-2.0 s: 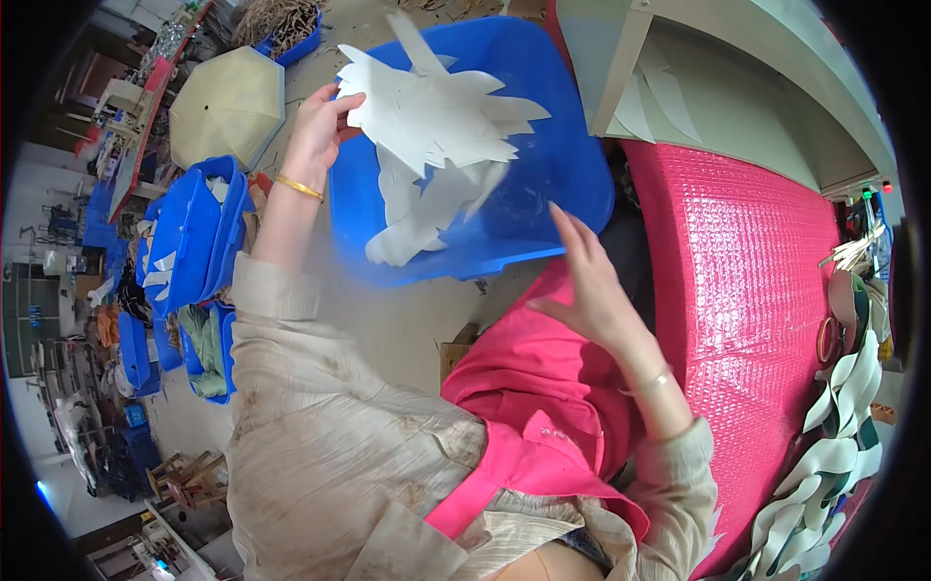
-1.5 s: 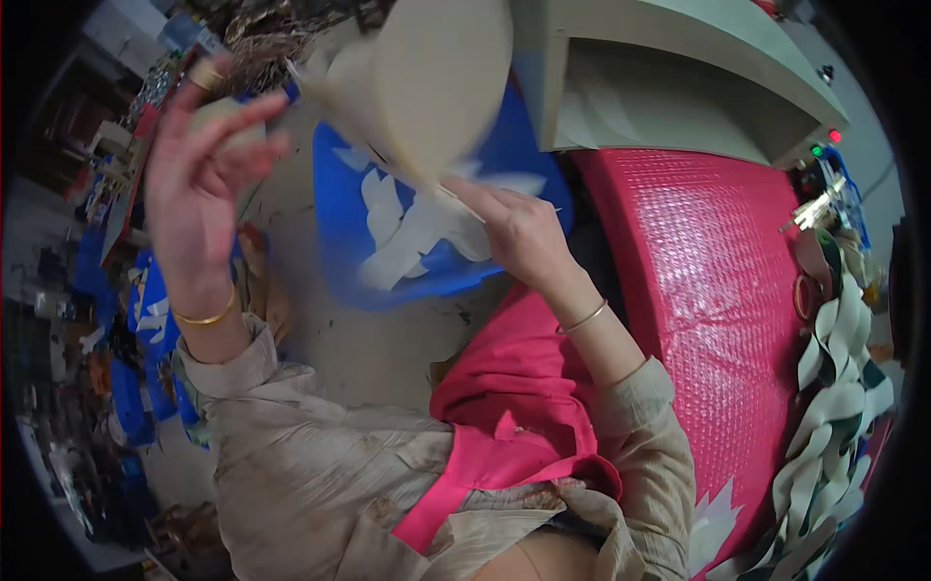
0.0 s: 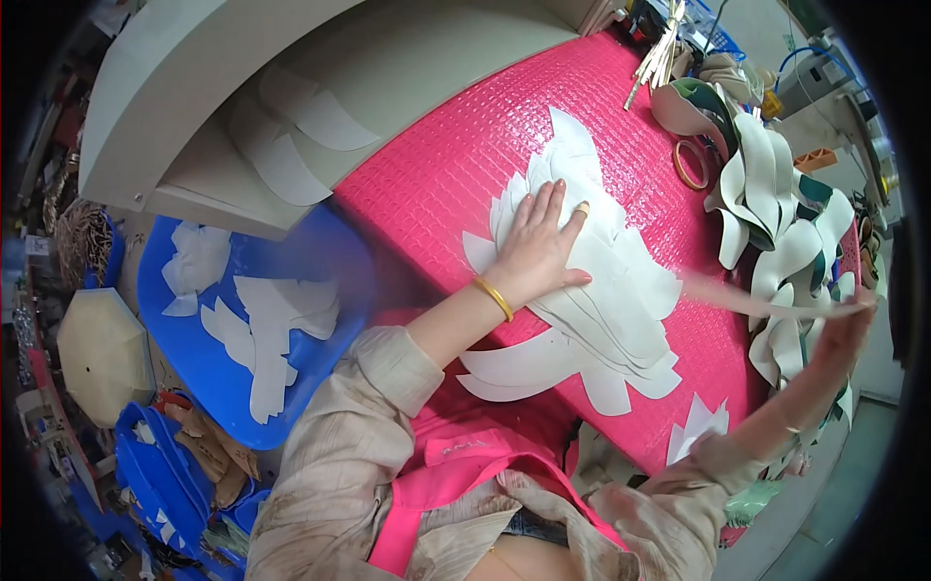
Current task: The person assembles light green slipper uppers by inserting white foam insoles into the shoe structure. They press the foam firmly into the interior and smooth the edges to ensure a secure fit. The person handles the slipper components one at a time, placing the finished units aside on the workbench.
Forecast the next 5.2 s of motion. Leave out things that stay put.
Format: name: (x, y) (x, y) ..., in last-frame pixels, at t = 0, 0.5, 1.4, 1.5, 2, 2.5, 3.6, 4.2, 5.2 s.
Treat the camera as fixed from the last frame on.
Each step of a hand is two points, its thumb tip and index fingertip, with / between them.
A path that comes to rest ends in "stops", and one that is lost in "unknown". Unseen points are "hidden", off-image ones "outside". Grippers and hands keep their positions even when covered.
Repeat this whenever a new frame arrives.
white curved insert: (771, 305) (391, 104) (359, 88) stops
white curved insert: hidden hidden hidden hidden hidden hidden (590, 262) (665, 296) (672, 144)
left hand: (585, 273)/(582, 203) (419, 328)/(426, 320) (411, 327)/(422, 316) (411, 321)/(426, 311) (487, 296)/(502, 265) (518, 274)/(515, 226) (538, 257)/(522, 209) (540, 262)/(532, 213) (613, 385)/(626, 360)
right hand: (848, 284)/(849, 269) (378, 13)/(381, 22) (625, 42)/(618, 19) (621, 39)/(619, 15) (559, 216)/(564, 193) (546, 202)/(537, 187) (544, 191)/(538, 187) (745, 258)/(749, 249) (680, 99)/(674, 96)

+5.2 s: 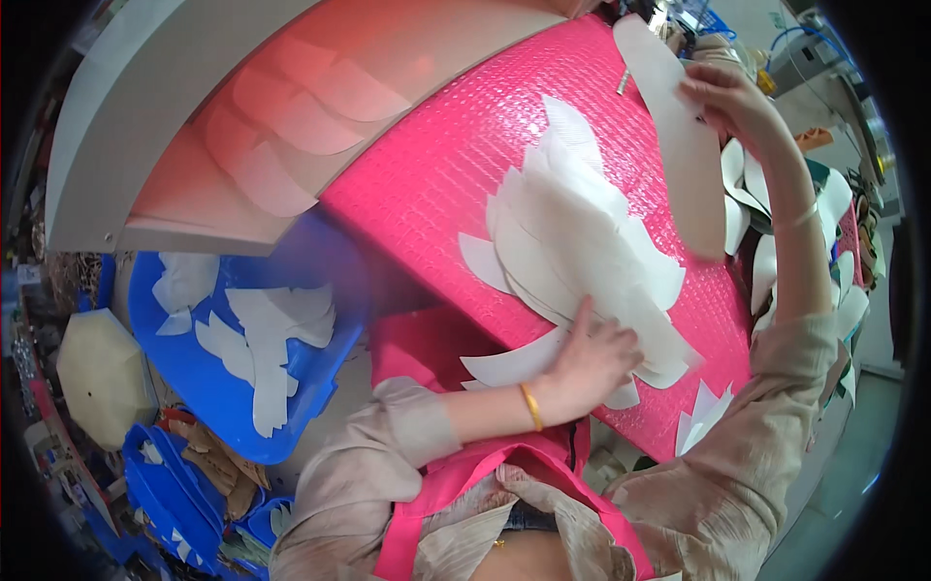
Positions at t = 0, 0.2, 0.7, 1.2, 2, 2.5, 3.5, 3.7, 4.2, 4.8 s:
white curved insert: (679, 134) (504, 50) (403, 65) (375, 50) stops
white curved insert: hidden hidden hidden hidden (684, 320) (740, 318) (454, 47) (427, 22) stops
left hand: (621, 380)/(633, 354) (619, 401)/(632, 384) (510, 328)/(516, 303) (494, 300)/(490, 272) (582, 305)/(584, 264) (606, 364)/(608, 336) (485, 322)/(491, 300) (456, 294)/(461, 264) (466, 284)/(438, 235) (511, 302)/(519, 275)
right hand: (681, 84)/(675, 81) (506, 19)/(501, 22) (367, 23)/(367, 23) (548, 236)/(549, 207) (754, 301)/(753, 300) (780, 305)/(787, 294) outside outside (508, 245)/(521, 232) (815, 348)/(811, 340)

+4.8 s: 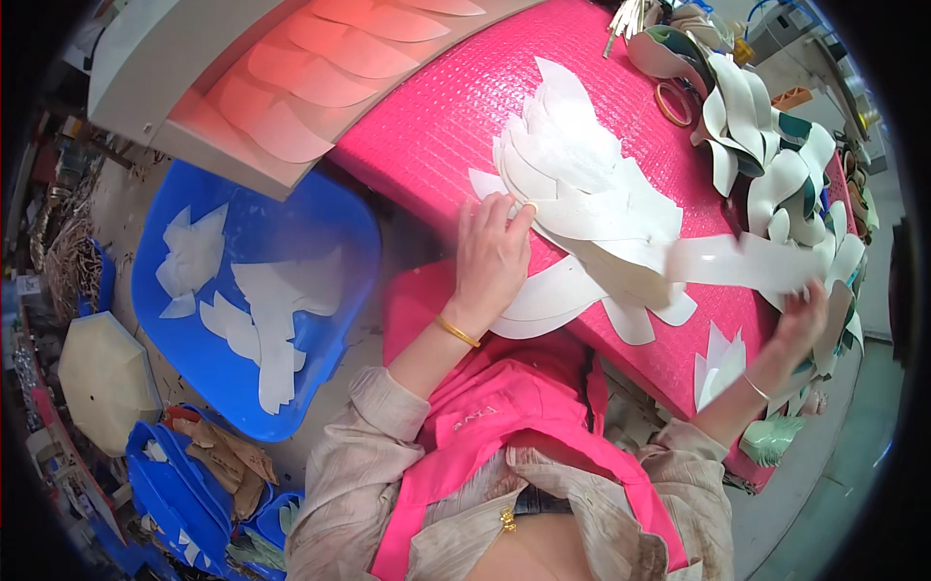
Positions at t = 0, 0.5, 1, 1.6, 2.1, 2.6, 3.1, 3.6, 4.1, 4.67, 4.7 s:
white curved insert: (745, 264) (650, 121) outside outside outside stops
white curved insert: hidden hidden hidden hidden hidden hidden (677, 208) (639, 209) (768, 239) (576, 83) (568, 78)
left hand: (523, 233)/(529, 207) (634, 139)/(641, 138) (470, 1)/(480, 11) (461, 133)/(468, 114) (484, 194)/(466, 139) (500, 194)/(465, 145) (573, 239)/(570, 219) (616, 192)/(608, 166) (555, 213)/(548, 197) (572, 39)/(575, 43) (548, 31)/(554, 35)
right hand: (817, 282)/(812, 276) (682, 119)/(665, 72) outside outside (550, 229)/(556, 195) (544, 217)/(545, 196) (721, 160)/(721, 150) (650, 209)/(652, 197) (833, 277)/(832, 268) (624, 160)/(603, 136) (607, 190)/(583, 163)

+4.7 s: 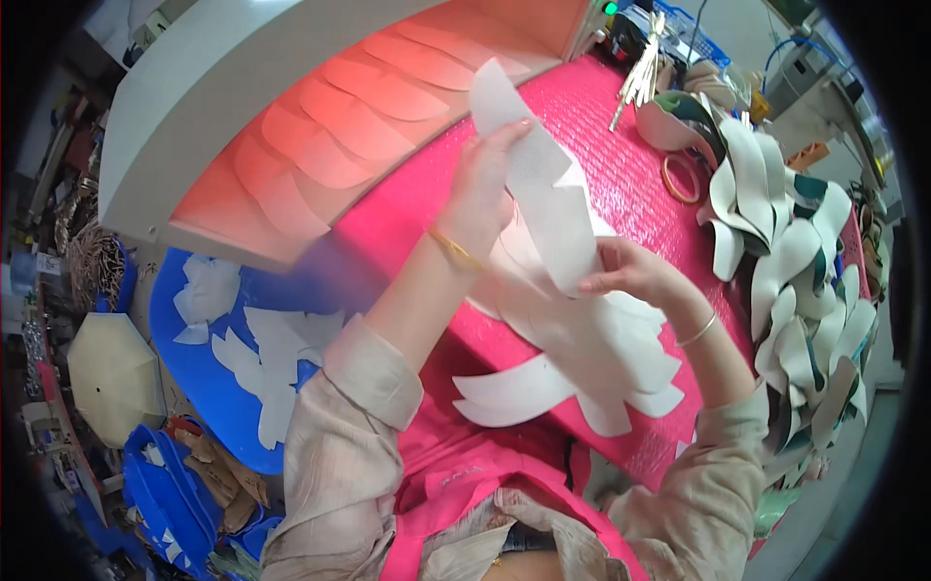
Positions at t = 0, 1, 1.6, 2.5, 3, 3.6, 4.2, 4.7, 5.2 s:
stack of white curved inserts: (575, 320) (575, 320) (583, 310) (572, 313) (597, 328) (566, 333) (202, 449) (222, 402) (226, 401)
white curved insert: (541, 177) (494, 37) stops
smaller bunch of white inserts: hidden hidden hidden hidden (676, 247) (781, 273) (558, 266) (249, 391) (295, 364)
left hand: (525, 120)/(535, 122) (444, 319)/(457, 291) (502, 365)/(499, 329) (528, 280)/(547, 281) (525, 305)/(545, 312) (534, 326)/(549, 306) (164, 491)/(160, 464) (217, 428)/(212, 419) (218, 425)/(202, 404)
right hand: (583, 291)/(564, 258) (558, 106)/(555, 96) (622, 246)/(622, 224) (560, 310)/(576, 247) (737, 265)/(723, 254) (862, 273)/(858, 252) (666, 244)/(636, 213) (272, 404)/(247, 405) (367, 419)/(343, 404)

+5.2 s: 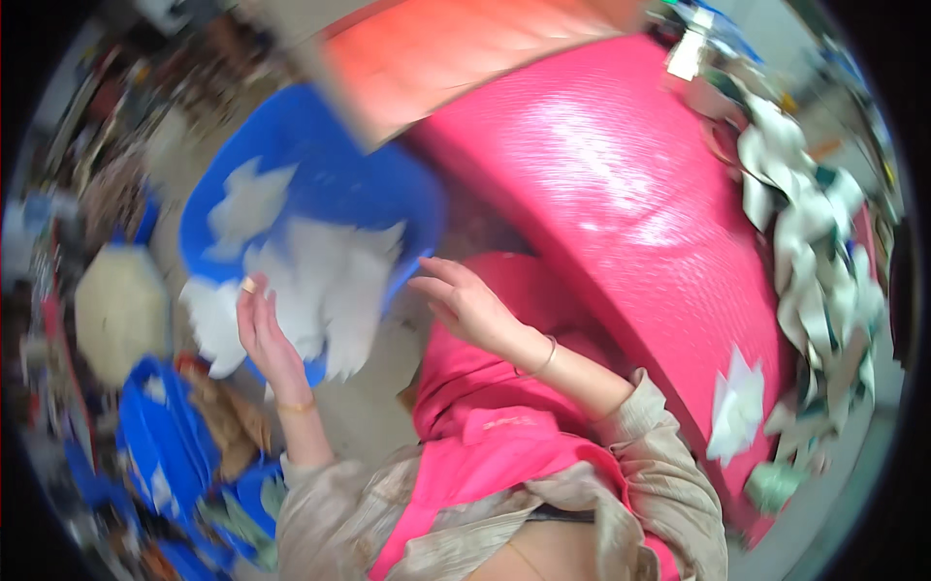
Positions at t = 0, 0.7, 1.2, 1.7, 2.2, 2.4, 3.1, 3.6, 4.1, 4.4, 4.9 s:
white and green shoe upper: hidden (782, 136) (782, 136) (757, 112) (790, 117) (782, 121) (757, 253) (759, 345) (687, 308) (703, 280) (703, 280)
bunch of white and teal shoe uppers: (768, 153) (795, 164) (778, 166) (753, 172) (799, 207) (796, 207) (810, 166) (810, 166) hidden hidden hidden
translucent toe stiffener: hidden hidden hidden hidden hidden hidden hidden hidden hidden (745, 405) (776, 399)
left hand: (263, 300)/(248, 276) (726, 133)/(734, 124) (793, 218)/(805, 213) (718, 107)/(721, 97) (753, 101)/(756, 101) (742, 121)/(746, 119) (721, 225)/(722, 216) (749, 324)/(748, 307) (696, 241)/(706, 223) (760, 287)/(774, 287) (717, 421)/(725, 420)
right hand: (439, 303)/(418, 282) (782, 196)/(771, 190) (837, 267)/(834, 260) (772, 121)/(780, 125) (836, 175)/(832, 172) (834, 177)/(828, 172) (824, 249)/(765, 194) (785, 332)/(767, 308) (726, 348)/(737, 326) (734, 421)/(747, 403) (793, 414)/(793, 414)

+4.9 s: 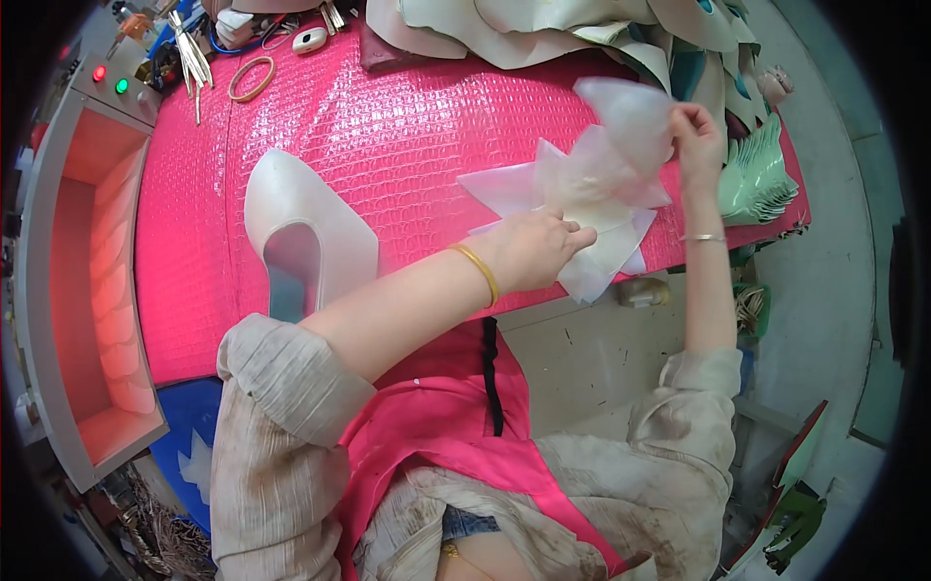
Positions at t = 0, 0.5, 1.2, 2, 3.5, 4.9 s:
white and green shoe upper: (308, 240) (308, 240) (308, 240) (308, 240) (298, 343) (296, 340)
translucent toe stiffener: (628, 123) (673, 110) (526, 106) (682, 111) (295, 267) (288, 275)
left hand: (562, 259)/(573, 243) (580, 129)/(584, 87) (478, 81)/(474, 43) (308, 123)/(298, 77) (265, 296)/(281, 299) (271, 341)/(268, 306)
right hand: (670, 109)/(669, 110) (722, 125)/(724, 110) (577, 161)/(591, 142) (713, 127)/(710, 128) (301, 249)/(299, 264) (354, 328)/(326, 278)

